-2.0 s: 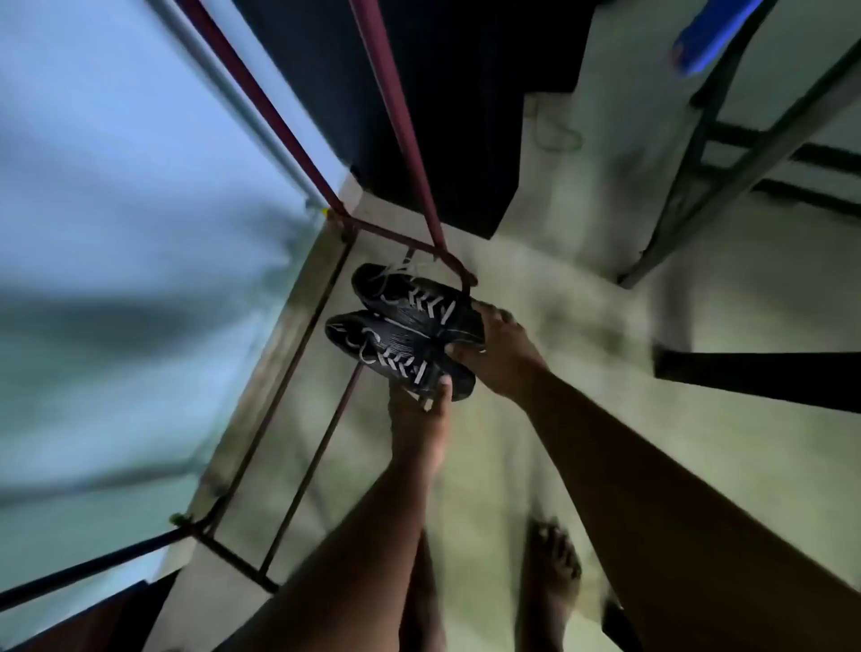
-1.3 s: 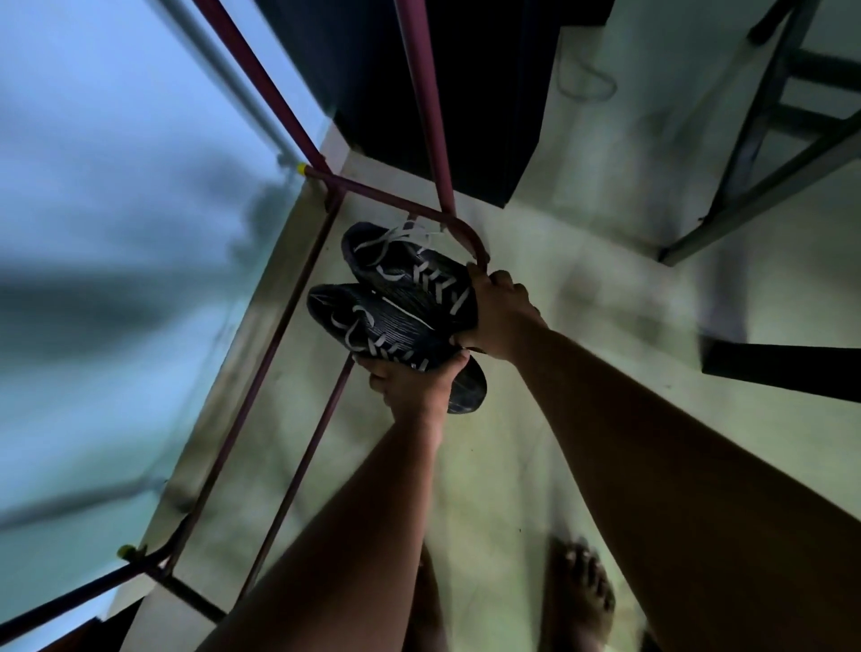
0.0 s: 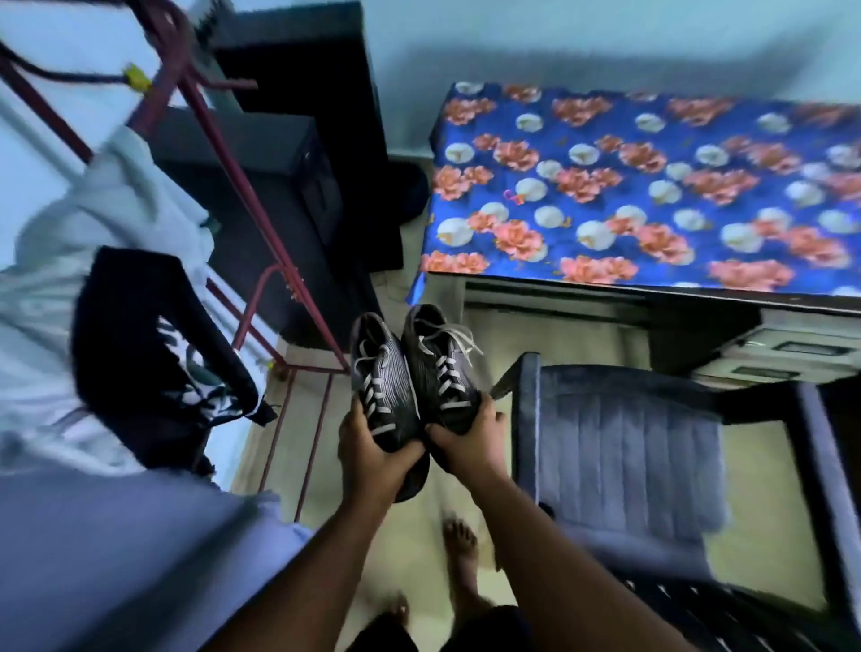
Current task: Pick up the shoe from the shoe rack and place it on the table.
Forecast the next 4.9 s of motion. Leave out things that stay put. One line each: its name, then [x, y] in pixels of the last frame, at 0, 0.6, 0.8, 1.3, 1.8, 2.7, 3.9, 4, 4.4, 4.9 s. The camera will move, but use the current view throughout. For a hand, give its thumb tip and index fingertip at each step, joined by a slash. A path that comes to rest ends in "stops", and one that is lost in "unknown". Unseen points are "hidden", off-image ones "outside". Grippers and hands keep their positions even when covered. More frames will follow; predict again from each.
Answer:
black sneaker with white stripes: [387, 401] [477, 434] [493, 408] [506, 272] [514, 166] [524, 100] [623, 141] [625, 143] [629, 143] [634, 141]
black sneaker with white stripes: [445, 379] [581, 439] [601, 409] [586, 261] [576, 157] [578, 102] [667, 132] [667, 136] [675, 143] [681, 146]
white shoelace: [448, 370] [599, 433] [618, 401] [603, 246] [587, 144] [587, 87] [677, 120] [675, 126] [683, 131] [689, 135]
left hand: [424, 441]/[365, 391] [524, 542]/[444, 419] [542, 512]/[463, 402] [538, 329]/[486, 261] [546, 192]/[496, 155] [542, 118]/[502, 88] [655, 153]/[611, 129] [657, 156]/[612, 129] [656, 168]/[608, 131] [655, 179]/[633, 144]
right hand: [429, 429]/[473, 393] [547, 519]/[639, 478] [570, 489]/[650, 450] [559, 307]/[621, 302] [552, 183]/[607, 191] [551, 114]/[598, 134] [659, 146]/[687, 152] [660, 151]/[687, 154] [662, 167]/[684, 151] [661, 174]/[686, 142]

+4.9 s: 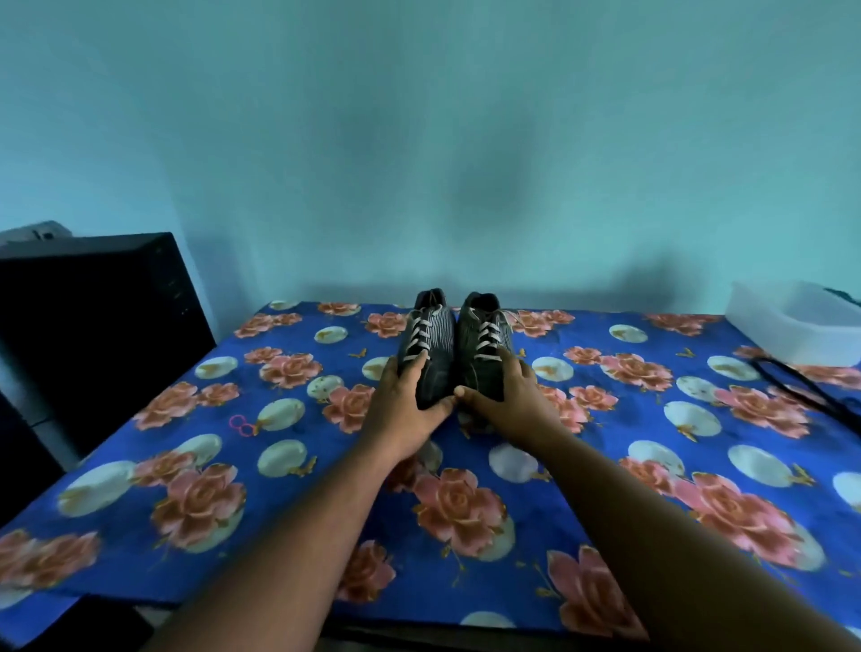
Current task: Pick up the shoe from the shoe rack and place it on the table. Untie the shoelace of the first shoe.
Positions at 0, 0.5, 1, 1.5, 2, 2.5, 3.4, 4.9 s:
black sneaker with white stripes: [428, 345] [421, 343] [415, 342] [370, 330] [358, 346] stops
black sneaker with white stripes: [483, 350] [482, 349] [482, 350] [483, 352] [487, 355] [522, 398] stops
white shoelace: [488, 335] [486, 334] [487, 335] [487, 334] [491, 335] [523, 369] stops
left hand: [456, 396]/[421, 348] [431, 390]/[402, 340] [423, 392]/[397, 342] [396, 354]/[354, 319] [486, 357]/[467, 338] [531, 404]/[500, 351] [503, 356]/[506, 351] [516, 378]/[498, 339]
right hand: [454, 388]/[499, 346] [464, 389]/[497, 350] [465, 391]/[496, 352] [465, 386]/[496, 352] [496, 358]/[504, 351] [531, 366]/[526, 369] [543, 348]/[539, 362] [538, 369]/[541, 360]

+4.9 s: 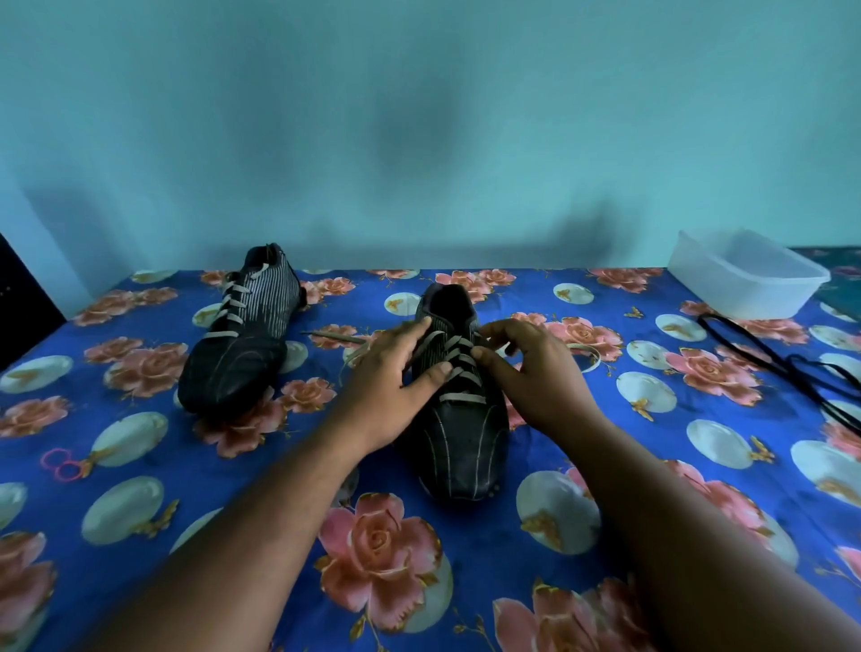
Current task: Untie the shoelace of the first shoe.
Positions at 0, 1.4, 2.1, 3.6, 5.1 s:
white shoelace: [460, 356] [461, 362] [465, 366] [468, 361] [478, 352]
left hand: [449, 365]/[426, 313] [456, 373]/[440, 314] stops
right hand: [476, 349]/[480, 336] [469, 349]/[474, 350] [479, 356]/[479, 362] [485, 337]/[490, 359] [570, 304]/[571, 310]

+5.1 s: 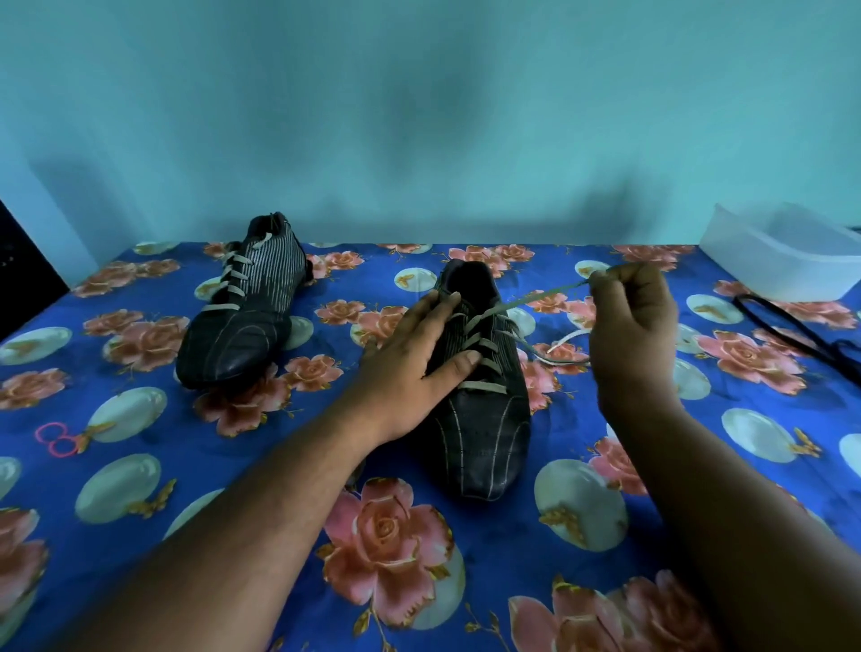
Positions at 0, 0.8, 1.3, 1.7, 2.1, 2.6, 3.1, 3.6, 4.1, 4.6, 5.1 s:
white shoelace: [495, 329] [521, 348] [486, 349] [477, 347] [480, 350] [475, 345] [471, 343] [468, 344] [466, 343] [472, 347] [475, 342]
left hand: [474, 352]/[456, 291] [473, 352]/[456, 291] [479, 323]/[476, 312] [466, 322]/[459, 324] [473, 313]/[456, 314] [450, 308]/[443, 316] [434, 312]/[435, 321] [420, 315]/[416, 337] [430, 319]/[419, 342] [449, 325]/[436, 336] [455, 315]/[446, 313]
right hand: [599, 278]/[600, 284] [637, 281]/[642, 295] [527, 323]/[511, 285] [509, 326]/[488, 289] [509, 330]/[486, 294] [506, 333]/[487, 295] [501, 333]/[484, 295] [493, 338]/[484, 297] stops

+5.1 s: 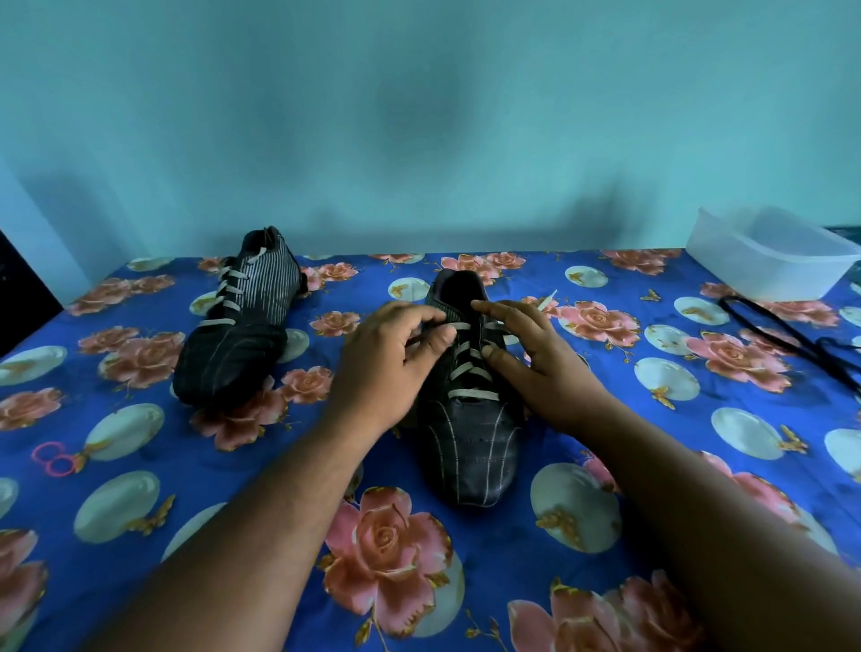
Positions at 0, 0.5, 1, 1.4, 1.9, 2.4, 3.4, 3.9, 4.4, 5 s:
left hand: [448, 325]/[439, 323] [402, 320]/[395, 332] [395, 324]/[393, 347] [433, 332]/[422, 321] [431, 331]/[416, 337] [444, 337]/[424, 298] [466, 365]/[448, 302] stops
right hand: [488, 348]/[477, 305] [486, 349]/[477, 304] [486, 349]/[477, 304] [495, 360]/[498, 319] [512, 324]/[509, 336] [511, 321]/[514, 314] [481, 352]/[485, 363] [498, 346]/[484, 361] [495, 332]/[492, 351] [536, 301]/[544, 324]

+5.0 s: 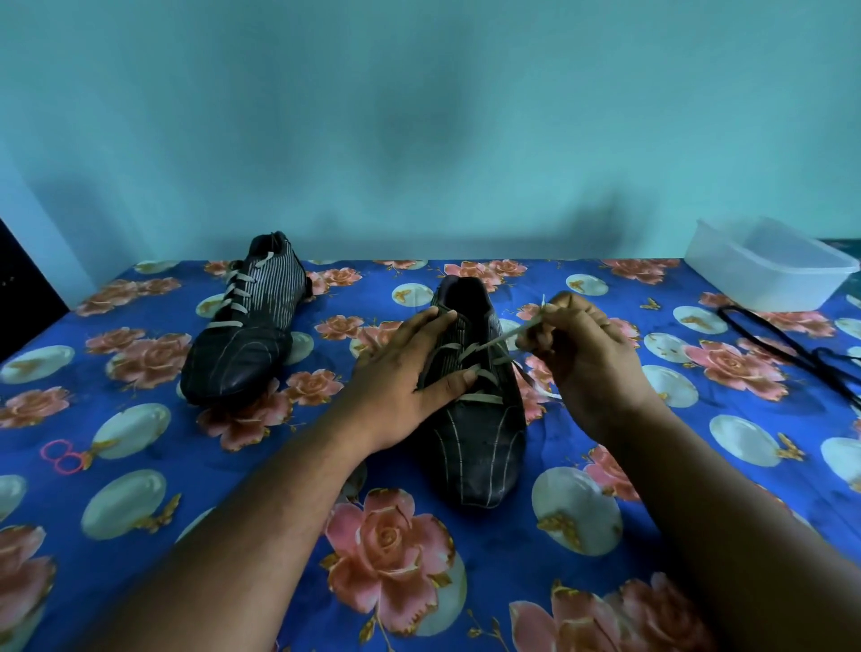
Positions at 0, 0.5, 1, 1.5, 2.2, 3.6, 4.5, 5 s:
white shoelace: [486, 356] [486, 356] [484, 356] [478, 359] [484, 363] [478, 365] stops
left hand: [470, 370]/[452, 309] [470, 370]/[451, 309] [471, 370]/[452, 309] [474, 373]/[443, 308] [476, 373]/[445, 309] [469, 349]/[461, 345] [436, 349]/[418, 365] [434, 347]/[418, 365]
right hand: [540, 308]/[547, 330] [563, 290]/[562, 327] [527, 315]/[527, 333] [486, 351]/[493, 336] [532, 319]/[547, 300] [523, 343]/[509, 314] [513, 356]/[484, 308] [511, 361]/[483, 309]

